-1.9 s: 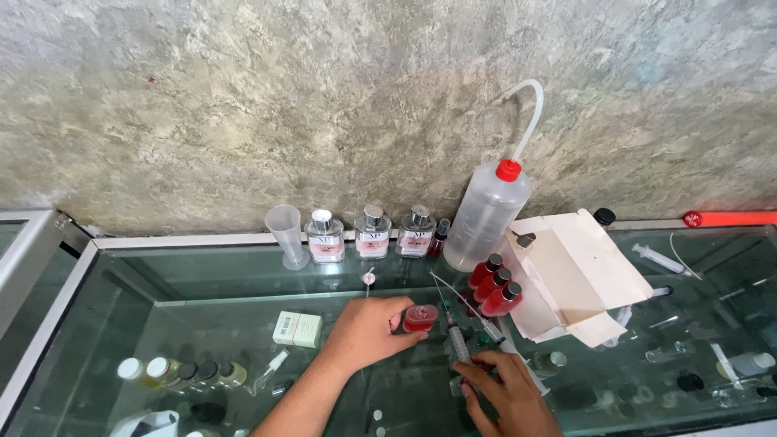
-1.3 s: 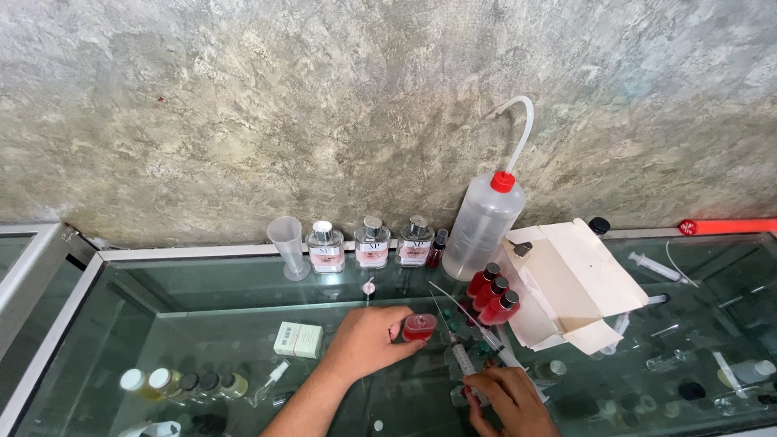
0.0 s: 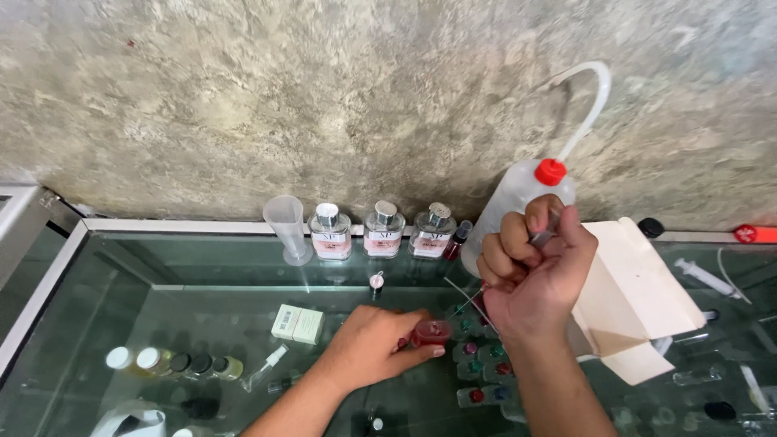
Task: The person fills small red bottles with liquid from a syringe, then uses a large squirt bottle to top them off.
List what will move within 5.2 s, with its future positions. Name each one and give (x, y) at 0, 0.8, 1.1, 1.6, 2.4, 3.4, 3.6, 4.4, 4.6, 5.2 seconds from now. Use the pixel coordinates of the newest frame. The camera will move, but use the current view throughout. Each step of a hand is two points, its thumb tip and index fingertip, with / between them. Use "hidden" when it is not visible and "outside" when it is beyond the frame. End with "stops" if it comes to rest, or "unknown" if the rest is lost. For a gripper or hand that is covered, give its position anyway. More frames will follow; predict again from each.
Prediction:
clear plastic syringe with needle: (520, 257) (460, 259) (478, 252) (501, 245) (509, 259) (501, 228) (515, 236) (527, 253) (518, 256) (500, 234)
small uncapped red bottle: (430, 333) (434, 330) (436, 334) (435, 331) (434, 327) (440, 312) (441, 318) stops
left hand: (443, 350)/(421, 338) (445, 347)/(418, 339) (446, 350)/(418, 343) (442, 349)/(422, 340) (444, 344)/(428, 333) (451, 333)/(431, 330) (451, 335)/(430, 330) (451, 335)/(441, 327) stops
right hand: (573, 212)/(535, 235) (478, 222)/(452, 226) (504, 216)/(469, 204) (543, 211)/(485, 208) (527, 227)/(520, 240) (532, 202)/(496, 187) (554, 205)/(507, 213) (562, 218)/(540, 242) (543, 220)/(535, 240) (525, 210)/(507, 216)

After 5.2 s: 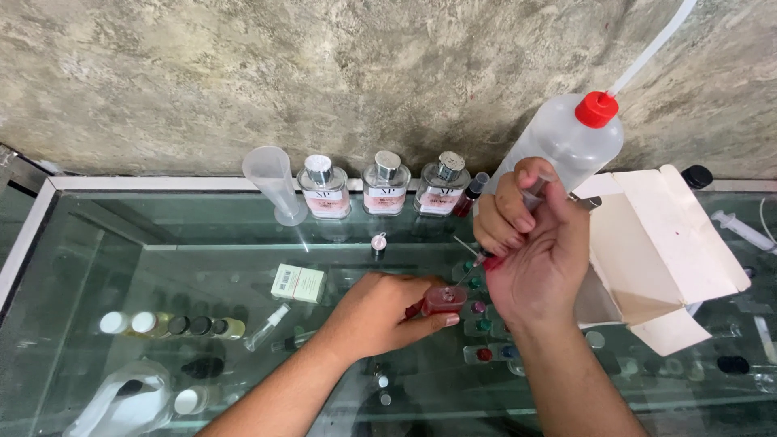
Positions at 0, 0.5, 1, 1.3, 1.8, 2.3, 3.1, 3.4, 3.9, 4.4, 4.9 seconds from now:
clear plastic syringe with needle: (516, 215) (523, 217) (530, 221) (528, 225) (533, 236) (511, 221) (516, 221) (528, 224) (525, 229) (529, 239) (527, 226)
left hand: (454, 320)/(444, 306) (458, 325)/(432, 316) (452, 321)/(432, 312) (451, 318)/(437, 308) (451, 320)/(441, 305) (452, 320)/(440, 305) (453, 324)/(432, 313) (452, 324)/(437, 312) (451, 322)/(430, 313) (448, 323)/(439, 308) (449, 320)/(444, 302)
right hand: (549, 187)/(526, 194) (562, 184)/(522, 173) (590, 185)/(524, 189) (616, 195)/(523, 210) (577, 195)/(557, 219) (542, 194)/(523, 204) (566, 188)/(523, 158) (586, 188)/(522, 192) (620, 203)/(508, 209) (573, 200)/(554, 228) (568, 204)/(541, 213)

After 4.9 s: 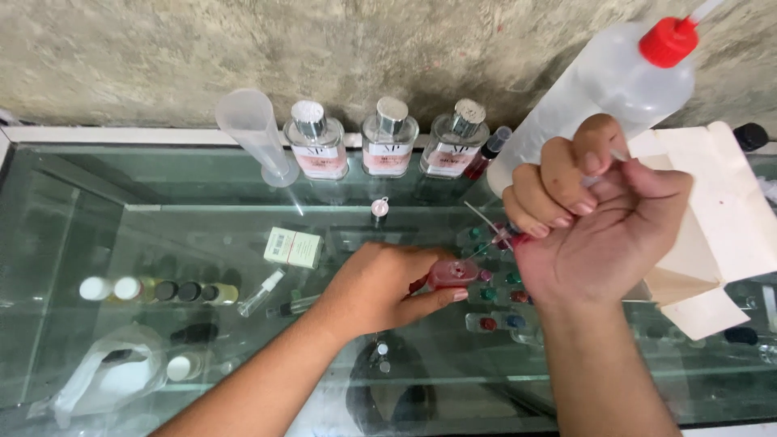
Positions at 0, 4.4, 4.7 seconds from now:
clear plastic syringe with needle: (571, 192) (489, 302) (524, 317)
small uncapped red bottle: (450, 274) hidden (459, 235)
left hand: (460, 292)/(453, 272) (489, 255)/(515, 275) (524, 290)/(507, 284)

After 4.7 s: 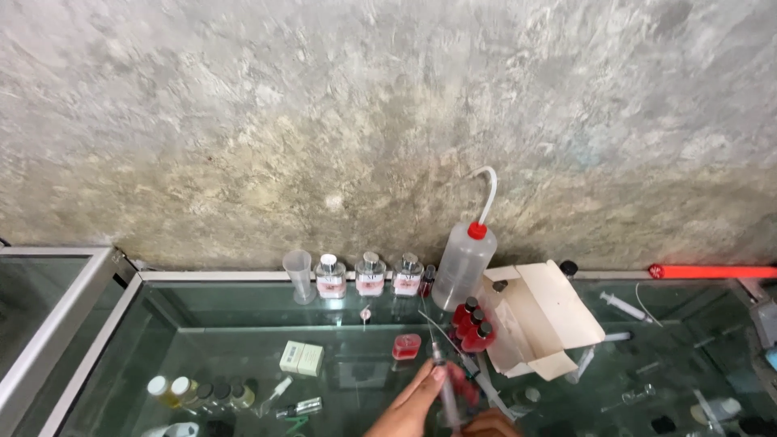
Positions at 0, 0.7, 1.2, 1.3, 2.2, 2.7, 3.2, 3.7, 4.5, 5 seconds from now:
clear plastic syringe with needle: (446, 388) (450, 392) (452, 379) (452, 380) (451, 375) (454, 381) (456, 383) (458, 380) stops
left hand: (435, 359)/(438, 369) (346, 398)/(349, 353) (351, 390)/(353, 341) (351, 392)/(353, 342) (345, 392)/(347, 345) (349, 399)/(345, 346) (350, 400)/(344, 350) (352, 398)/(346, 348) (352, 397)/(345, 346) (364, 378)/(364, 345)

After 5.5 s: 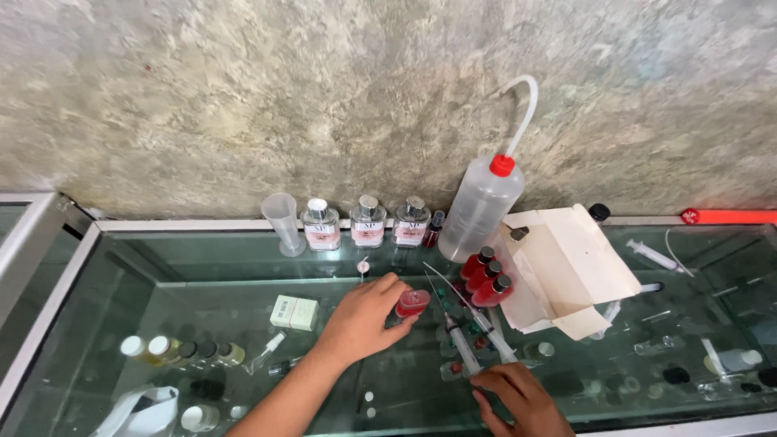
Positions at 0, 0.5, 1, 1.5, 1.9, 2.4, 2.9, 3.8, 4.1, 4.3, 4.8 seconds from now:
clear plastic syringe with needle: (464, 350) (468, 350) (472, 368) (480, 368) (481, 367) (487, 368) (491, 298) (449, 223) (442, 212) (445, 212) (454, 221)
left hand: (414, 320)/(406, 305) (416, 316)/(409, 299) (416, 314)/(415, 297) (417, 318)/(415, 294) (418, 318)/(418, 294) (420, 320)/(420, 298) (419, 320)/(420, 300) (421, 320)/(422, 305) (421, 319)/(417, 308) stops
right hand: (476, 398)/(472, 382) (477, 400)/(477, 386) (476, 407)/(492, 401) (482, 399)/(500, 383) (484, 395)/(495, 377) (490, 397)/(503, 378) (499, 307)/(514, 281) (472, 200)/(456, 208) (458, 193)/(435, 187) (463, 191)/(439, 177) (480, 189)/(455, 215)

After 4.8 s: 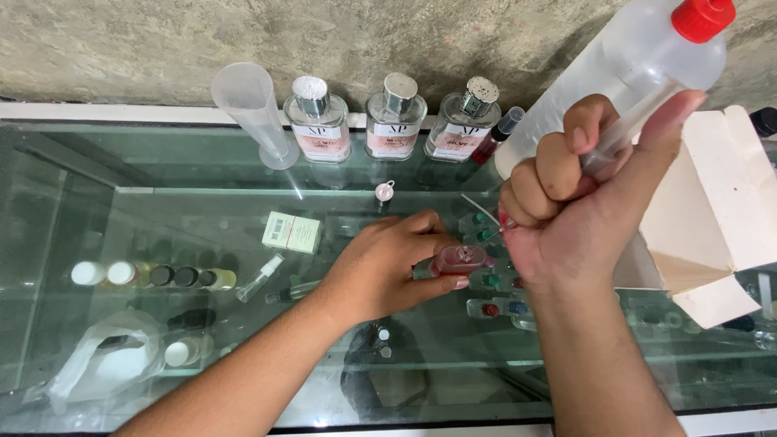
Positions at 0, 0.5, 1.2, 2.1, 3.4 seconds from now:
clear plastic syringe with needle: (583, 170) (609, 172) (602, 172) (580, 166) (664, 259)
right hand: (688, 113)/(578, 154) (717, 124)/(611, 184) (672, 141)/(613, 157) (659, 122)/(562, 120) (763, 267)/(694, 245)

